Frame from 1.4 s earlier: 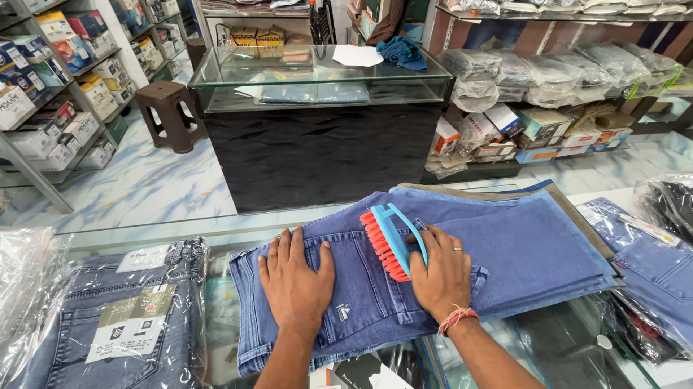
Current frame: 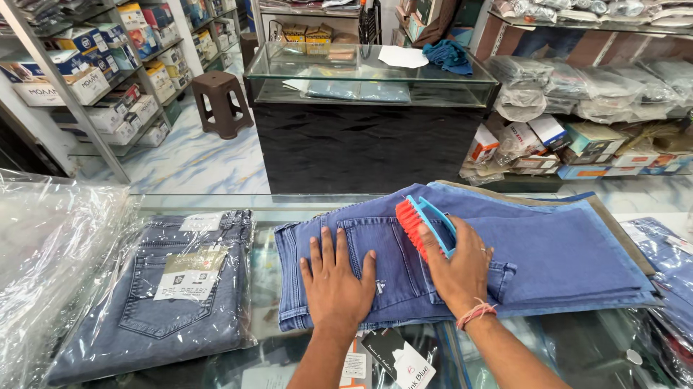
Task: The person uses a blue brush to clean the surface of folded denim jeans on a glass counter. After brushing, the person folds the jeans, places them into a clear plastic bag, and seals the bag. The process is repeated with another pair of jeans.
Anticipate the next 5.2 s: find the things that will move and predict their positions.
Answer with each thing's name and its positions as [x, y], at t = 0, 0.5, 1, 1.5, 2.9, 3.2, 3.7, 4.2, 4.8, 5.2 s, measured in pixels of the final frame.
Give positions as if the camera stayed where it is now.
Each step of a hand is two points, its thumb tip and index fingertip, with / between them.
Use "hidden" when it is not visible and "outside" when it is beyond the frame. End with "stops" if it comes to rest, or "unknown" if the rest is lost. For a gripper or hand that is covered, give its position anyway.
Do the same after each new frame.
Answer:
grey-blue jeans in clear plastic bag: [168, 290] [168, 290] [168, 290] [168, 290] [203, 224] [307, 212] [502, 202] [672, 219] outside outside
left hand: [370, 254]/[336, 229] [367, 254]/[333, 230] [230, 267]/[212, 247] [166, 281]/[150, 264] [169, 198]/[85, 206] [307, 192]/[209, 180] [534, 190]/[436, 149] outside/[613, 158] outside outside
right hand: [423, 230]/[447, 219] [412, 235]/[450, 214] [246, 248]/[257, 226] [179, 269]/[194, 247] [229, 192]/[280, 147] [342, 172]/[389, 118] [566, 166]/[616, 120] outside outside outside

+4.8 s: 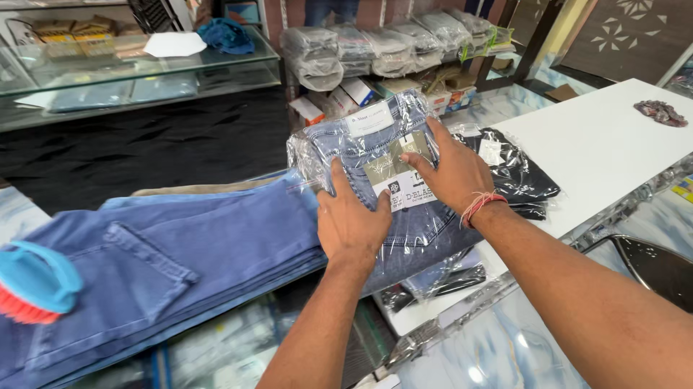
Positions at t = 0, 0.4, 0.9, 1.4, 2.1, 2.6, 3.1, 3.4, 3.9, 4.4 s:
blue brush with red bristles: [33, 283] [33, 283] [33, 283] [33, 283] [33, 283] [33, 283] [33, 283] [33, 283] [33, 283] [65, 235]
grey-blue jeans in clear plastic bag: [384, 192] [416, 207] [411, 220] stops
left hand: [388, 199]/[328, 157] [427, 210]/[374, 181] [417, 218]/[377, 193] [409, 232]/[390, 208] [262, 212]/[247, 173] [122, 277]/[104, 238] [130, 295]/[102, 255] [134, 298]/[102, 260] [138, 304]/[119, 264] [125, 295]/[101, 267]
right hand: [405, 158]/[434, 118] [433, 173]/[451, 143] [429, 188]/[442, 164] [423, 189]/[422, 181] [256, 179]/[256, 160] [127, 248]/[133, 225] [132, 270]/[135, 238] [111, 267]/[137, 245] [0, 307]/[59, 255] [80, 227]/[68, 242]

